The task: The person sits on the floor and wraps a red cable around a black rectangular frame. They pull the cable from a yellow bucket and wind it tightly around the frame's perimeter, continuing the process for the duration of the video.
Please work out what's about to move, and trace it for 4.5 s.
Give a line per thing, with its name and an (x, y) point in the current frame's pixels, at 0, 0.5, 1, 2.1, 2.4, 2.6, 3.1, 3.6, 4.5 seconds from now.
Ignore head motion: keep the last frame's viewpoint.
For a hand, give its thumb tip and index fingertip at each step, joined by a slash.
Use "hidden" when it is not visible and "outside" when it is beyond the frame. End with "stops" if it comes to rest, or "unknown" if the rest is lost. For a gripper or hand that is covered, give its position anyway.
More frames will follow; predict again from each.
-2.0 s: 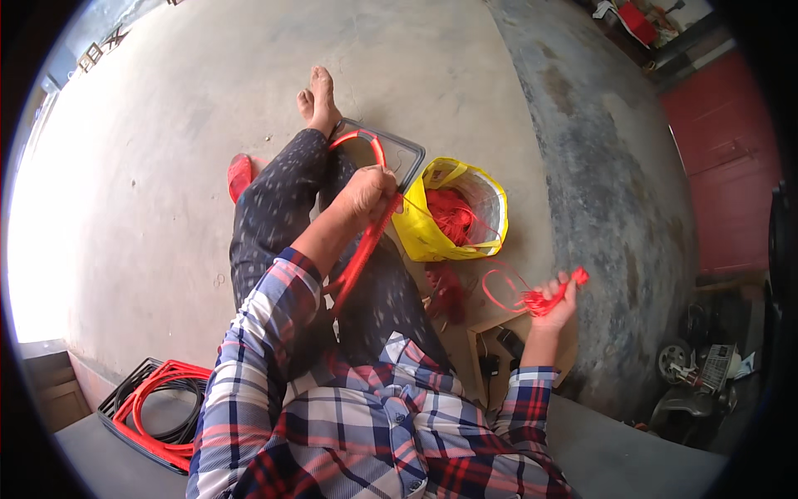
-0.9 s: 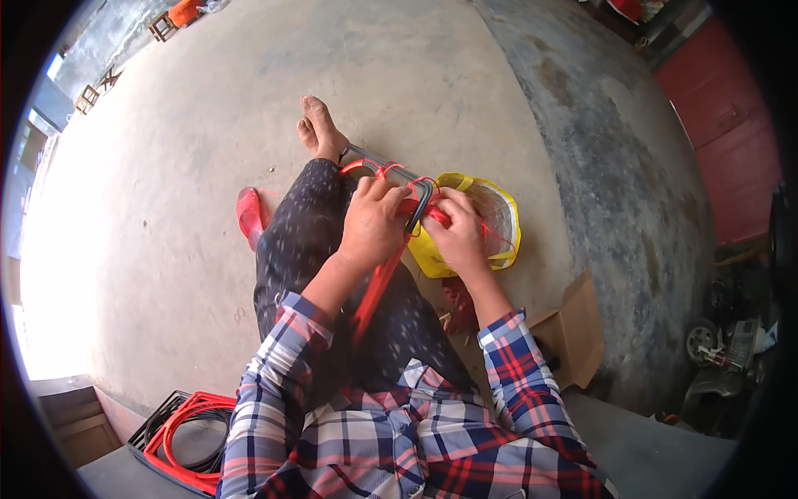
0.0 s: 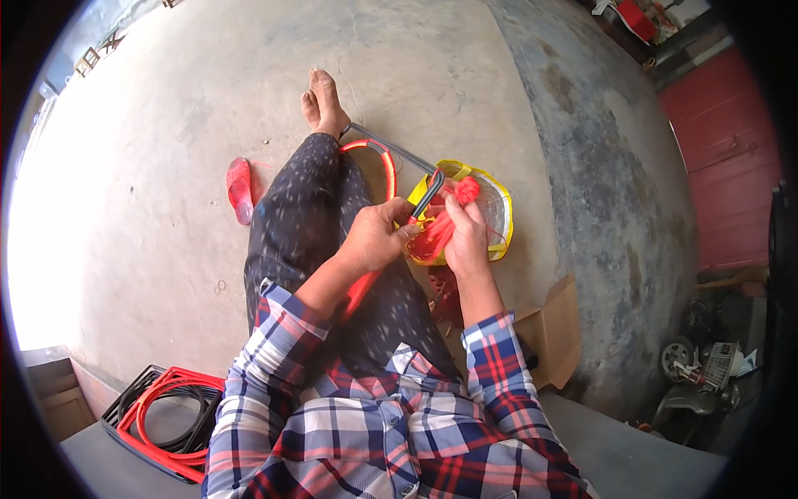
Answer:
black rectangular frame with red wrapping and ring: (378, 222) (379, 224) (376, 226) (366, 227) (363, 223) (364, 222) (365, 224) (366, 226) (362, 231)
bundle of red cord: (446, 221) (444, 257) (443, 322) (440, 237) (561, 326) (508, 337) (425, 250) (452, 273) (416, 205)
left hand: (413, 229)/(409, 216) (415, 231)/(411, 217) (414, 230)/(410, 210) (432, 210)/(435, 231) (398, 184)/(400, 200) (399, 192)/(397, 202) (398, 205)/(399, 209) (399, 233)/(393, 225) (393, 199)/(401, 181)
right hand: (451, 199)/(449, 189) (440, 232)/(441, 232) (433, 318)/(437, 310) (431, 254)/(439, 228) (578, 305)/(569, 309) (509, 317)/(510, 314) (425, 230)/(422, 231) (460, 250)/(442, 253) (427, 219)/(434, 209)

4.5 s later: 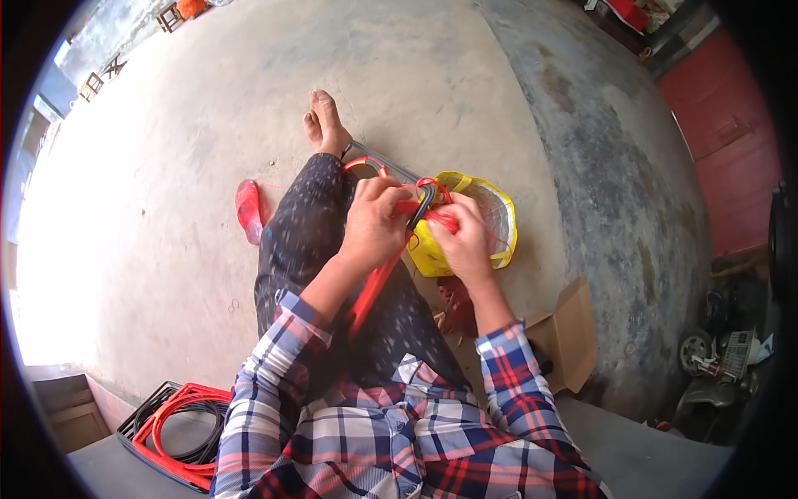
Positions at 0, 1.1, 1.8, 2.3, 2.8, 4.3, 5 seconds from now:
bundle of red cord: (424, 213) (449, 252) (452, 309) (429, 221) (520, 301) (372, 194) (456, 233)
left hand: (401, 209)/(408, 192) (413, 226)/(411, 231) (414, 238)/(407, 213) (397, 187)/(399, 204) (405, 201)/(407, 225) (394, 201)/(396, 191) (397, 216)/(398, 203)
right hand: (436, 226)/(442, 217) (439, 224)/(438, 223) (444, 310)/(447, 288) (419, 223)/(421, 204) (541, 282)/(521, 276) (433, 216)/(442, 192) (475, 251)/(481, 241)

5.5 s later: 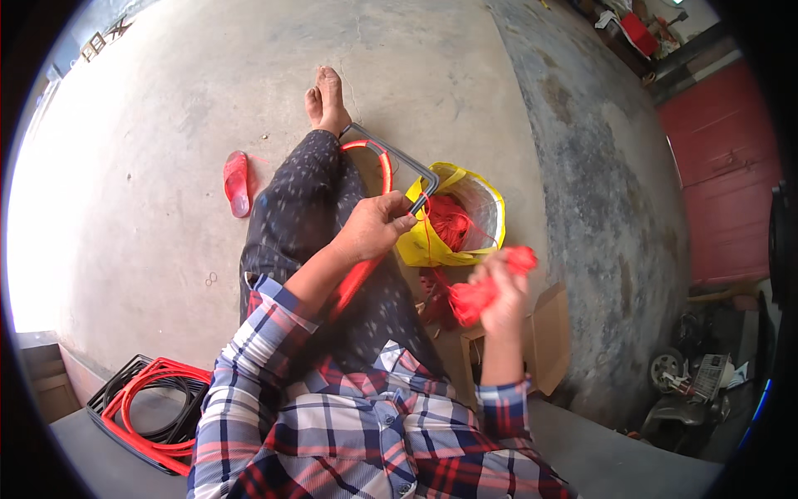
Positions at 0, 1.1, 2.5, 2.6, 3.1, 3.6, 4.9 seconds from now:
bundle of red cord: (491, 284) (426, 206) (432, 311) (430, 276) (358, 164) (519, 314) (452, 245)
left hand: (412, 222)/(408, 215) (407, 176)/(403, 189) (443, 295)/(451, 285) (438, 266)/(450, 255) (378, 175)/(395, 166) (406, 205)/(407, 210) (412, 211)/(412, 217)
right hand: (494, 261)/(496, 247) (424, 210)/(428, 190) (466, 291)/(427, 272) (469, 278)/(421, 252) (435, 205)/(436, 187) (558, 312)/(549, 299) (446, 221)/(442, 219)

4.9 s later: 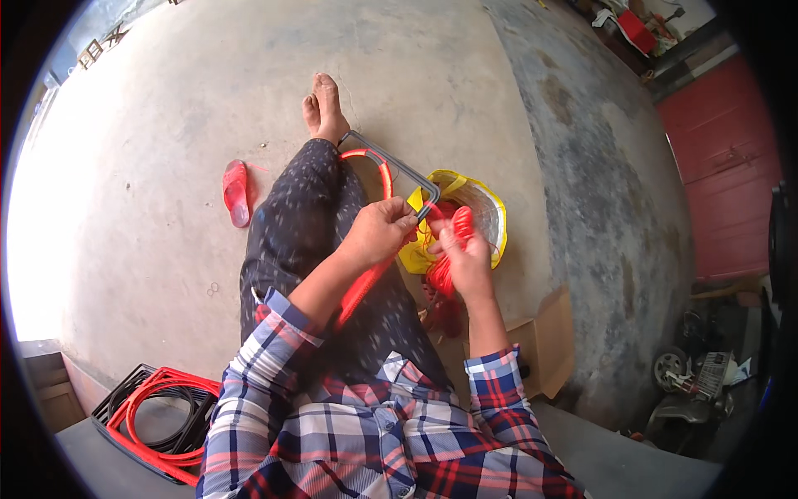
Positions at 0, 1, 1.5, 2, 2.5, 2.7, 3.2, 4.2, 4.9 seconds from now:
bundle of red cord: (451, 252) (458, 340) (491, 283) (435, 229) (555, 326) (517, 341) (423, 246) (440, 300) (425, 221)
left hand: (412, 219)/(411, 225) (414, 230)/(415, 222) (415, 196)/(418, 193) (400, 189)/(398, 193) (407, 191)/(406, 204) (416, 202)/(407, 210) (407, 209)/(408, 211) (442, 294)/(450, 279) (397, 212)/(401, 199)
right hand: (445, 229)/(441, 226) (450, 339)/(454, 333) (477, 283)/(475, 267) (420, 230)/(431, 206) (568, 310)/(562, 318) (522, 326)/(520, 335) (427, 230)/(417, 233) (456, 295)/(420, 282) (448, 247)/(454, 241)

